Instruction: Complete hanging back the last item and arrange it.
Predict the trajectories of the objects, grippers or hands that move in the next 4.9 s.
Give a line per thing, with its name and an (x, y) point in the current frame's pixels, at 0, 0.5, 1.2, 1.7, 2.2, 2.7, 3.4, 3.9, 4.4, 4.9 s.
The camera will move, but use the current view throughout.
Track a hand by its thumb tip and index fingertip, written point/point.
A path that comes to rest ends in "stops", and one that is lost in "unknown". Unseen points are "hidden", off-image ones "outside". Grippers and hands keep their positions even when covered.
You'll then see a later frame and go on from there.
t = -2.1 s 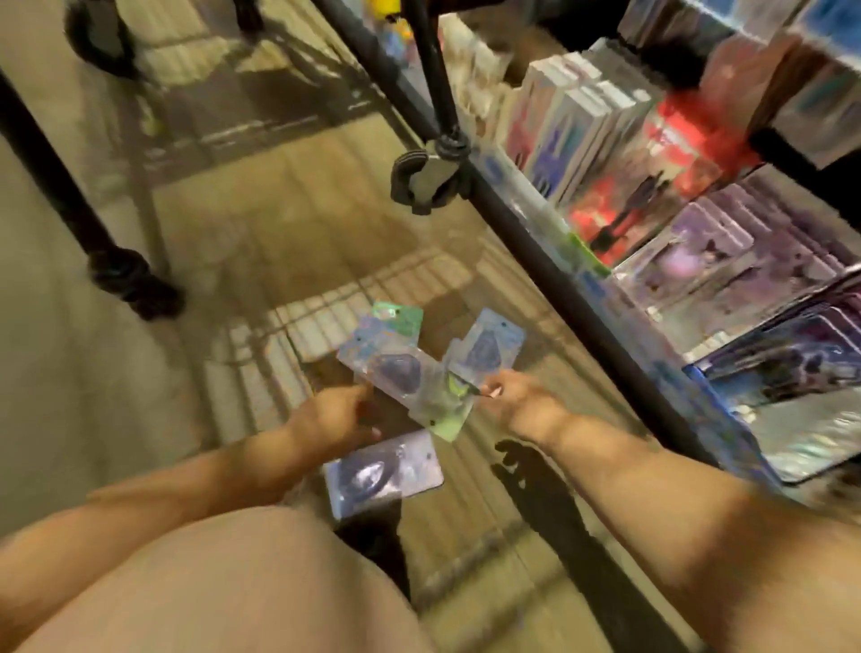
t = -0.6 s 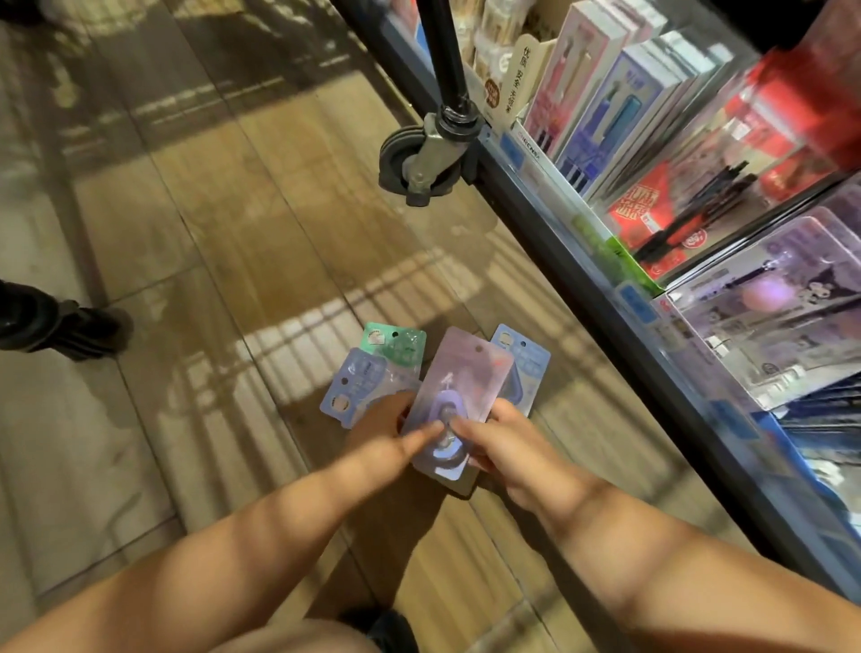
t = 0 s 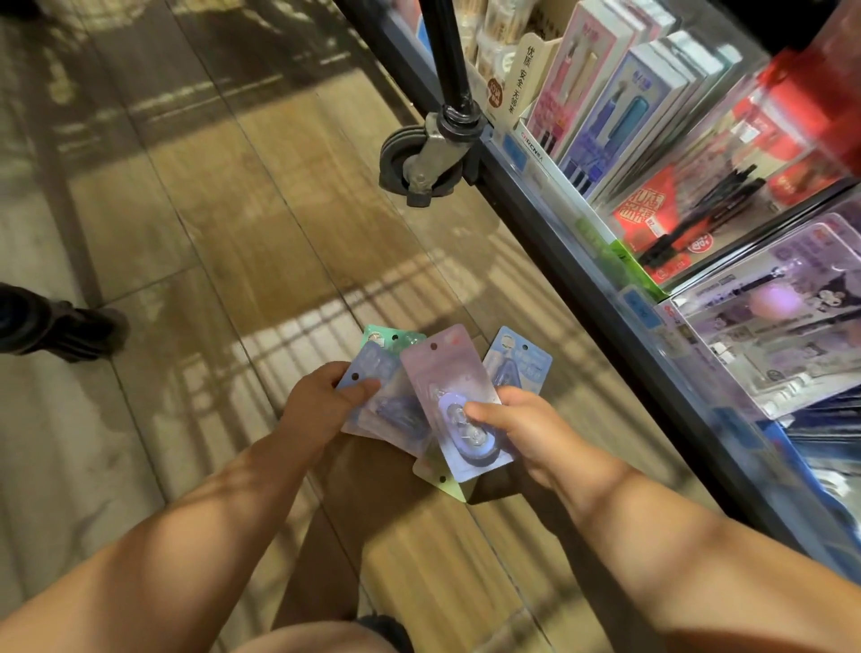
pink-purple correction tape pack: (457, 403) (467, 419) (516, 412) (484, 397) (431, 420) (401, 411) (403, 401) (378, 384) hidden hidden
blue correction tape pack: (387, 399) (412, 406) (470, 389) (438, 382) hidden hidden hidden hidden hidden hidden
mint green correction tape pack: (387, 339) (387, 339) (380, 382) (401, 382) hidden hidden hidden hidden hidden hidden
blue correction tape pack: (514, 366) (514, 366) (514, 366) (514, 366) (514, 366) (514, 383) (498, 371) (431, 383) (404, 402) (387, 417)
yellow-green correction tape pack: (441, 471) (441, 471) (441, 471) (441, 471) (441, 471) (441, 471) (441, 471) (441, 471) (441, 471) (461, 434)
left hand: (375, 380)/(368, 385) (387, 328)/(414, 360) (407, 407)/(344, 351) (413, 382)/(401, 367) (447, 430)/(419, 393) (415, 423)/(402, 394) (416, 409)/(396, 380) (416, 387)/(388, 370) (413, 435)/(390, 375) (392, 440)/(383, 394)
right hand: (460, 411)/(464, 410) (469, 392)/(477, 405) (527, 393)/(525, 400) (488, 381)/(491, 386) (447, 386)/(469, 394) (499, 385)/(537, 391) (473, 393)/(525, 359) (411, 436)/(456, 344) (412, 418)/(427, 372) (473, 446)/(451, 389)

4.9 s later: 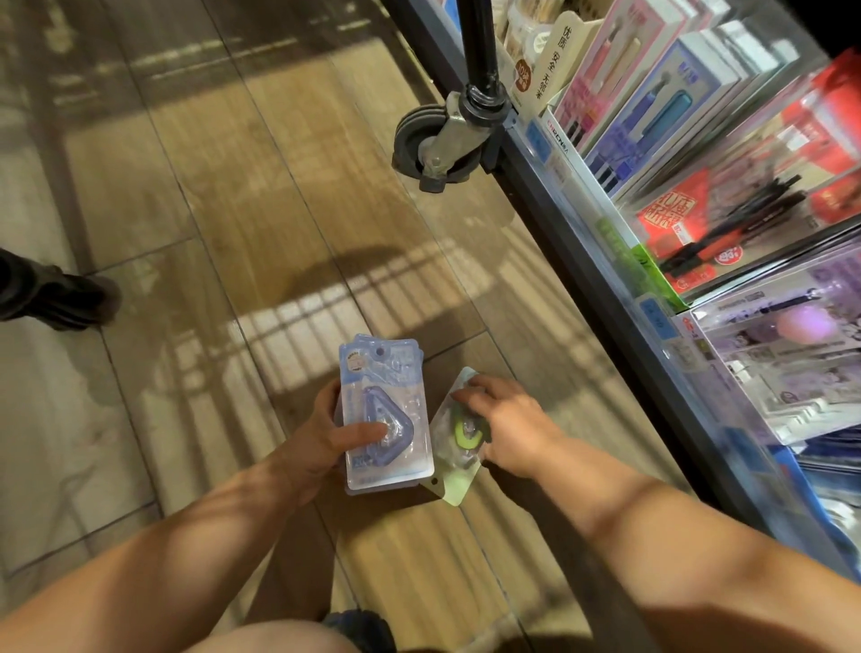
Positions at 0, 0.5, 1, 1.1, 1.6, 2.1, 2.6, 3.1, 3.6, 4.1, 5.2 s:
blue correction tape pack: (385, 413) (404, 408) (459, 399) (506, 400) hidden hidden hidden hidden hidden hidden hidden
yellow-green correction tape pack: (460, 435) (489, 422) (556, 373) (607, 373) hidden hidden hidden hidden hidden hidden hidden
left hand: (389, 438)/(382, 387) (399, 436)/(387, 384) (440, 402)/(424, 344) (469, 393)/(446, 319) unknown
right hand: (471, 447)/(452, 386) (484, 442)/(504, 411) (506, 380)/(568, 353) (539, 375)/(621, 323) unknown

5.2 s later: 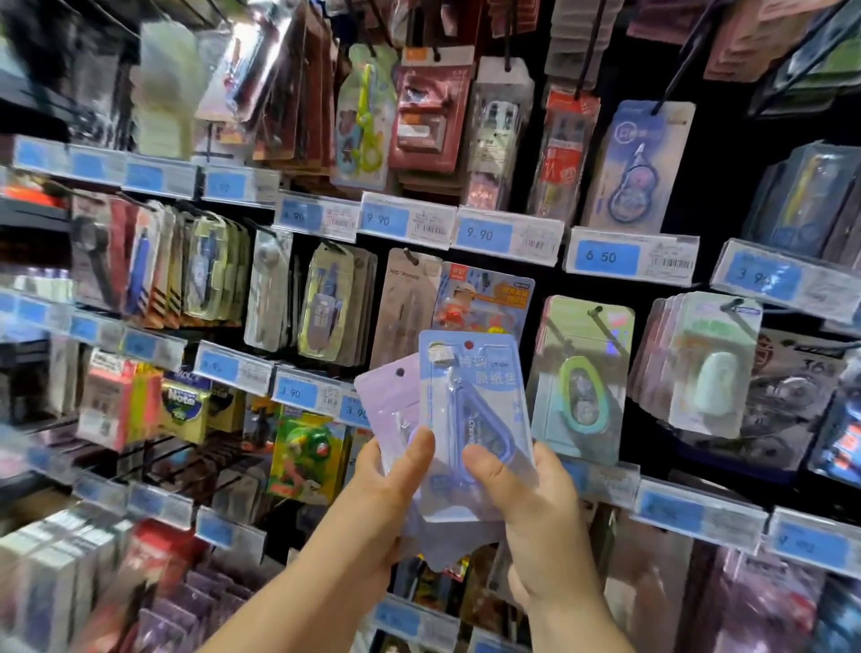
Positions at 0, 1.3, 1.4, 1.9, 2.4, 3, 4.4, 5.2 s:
pink-purple correction tape pack: (396, 415) (450, 461) (452, 461) (435, 452) (447, 454) (446, 461) (585, 376) (572, 374)
blue correction tape pack: hidden (476, 390) (477, 391) (464, 381) (477, 384) (483, 393) (441, 434) (447, 444)
blue correction tape pack: (474, 424) (591, 379) (591, 377) (576, 368) (577, 372) (564, 370) hidden hidden
left hand: (436, 432)/(438, 426) (461, 433)/(462, 419) (473, 436)/(459, 416) (453, 425)/(453, 413) (451, 430)/(461, 412) (484, 440)/(479, 421) (457, 434)/(460, 413) (466, 444)/(469, 425)
right hand: (464, 457)/(470, 422) (592, 399)/(609, 381) (591, 396)/(605, 381) (578, 370)/(623, 373) (588, 367)/(629, 372) (471, 436)/(494, 459) (607, 379)/(616, 381) (584, 384)/(617, 389)

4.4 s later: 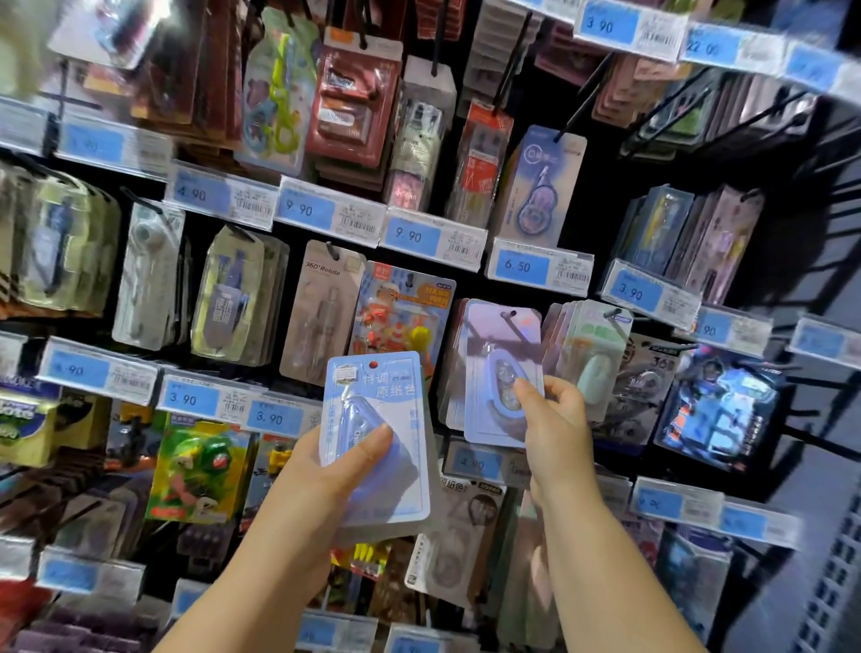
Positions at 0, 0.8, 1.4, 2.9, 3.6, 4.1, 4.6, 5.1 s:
pink-purple correction tape pack: (503, 374) (488, 372) (480, 375) hidden hidden hidden hidden hidden
blue correction tape pack: (377, 438) (383, 447) (387, 454) (490, 370) (489, 366) (488, 370) (488, 370) hidden
mint green correction tape pack: hidden hidden hidden (385, 453) (388, 458) (399, 462) (485, 395) (507, 373)
left hand: (391, 436)/(387, 414) (400, 446)/(398, 426) (391, 418)/(389, 421) (375, 426)/(369, 415) (380, 428)/(375, 415) (392, 435)/(384, 420) (467, 402)/(458, 376) (496, 372)/(462, 336)
right hand: (519, 376)/(527, 378) (497, 381)/(523, 384) (402, 449)/(407, 469) (503, 372)/(532, 367) (498, 378)/(530, 376) (401, 455)/(407, 437) (490, 395)/(521, 377) (517, 366)/(536, 349)

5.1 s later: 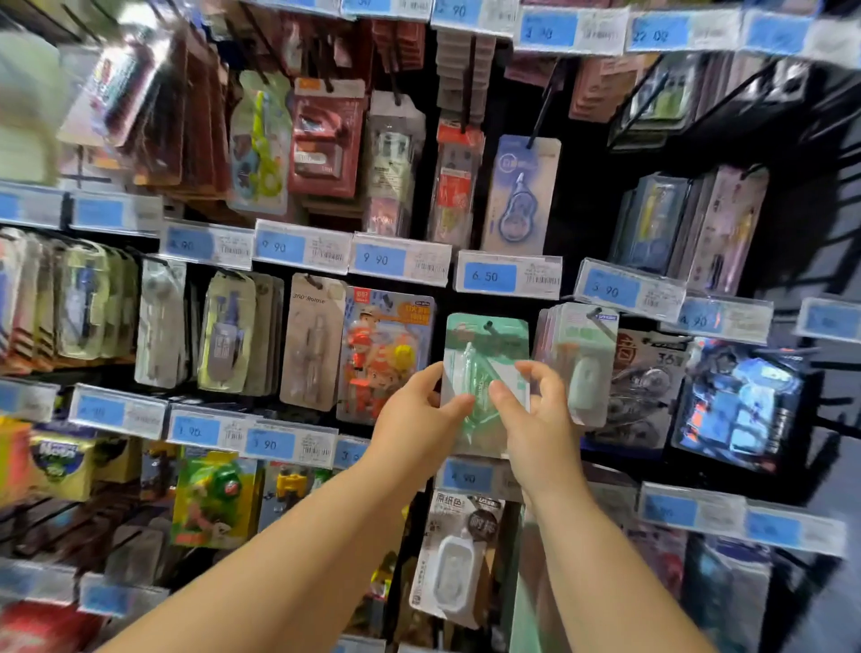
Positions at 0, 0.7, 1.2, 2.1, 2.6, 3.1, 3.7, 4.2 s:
left hand: (471, 383)/(441, 350) (465, 395)/(442, 363) (397, 343)/(379, 332) (275, 220)/(297, 232) (292, 243)/(303, 252) outside outside outside
right hand: (493, 375)/(512, 357) (484, 386)/(506, 379) (467, 363)/(480, 356) (351, 237)/(369, 252) (360, 260)/(387, 250) outside outside outside

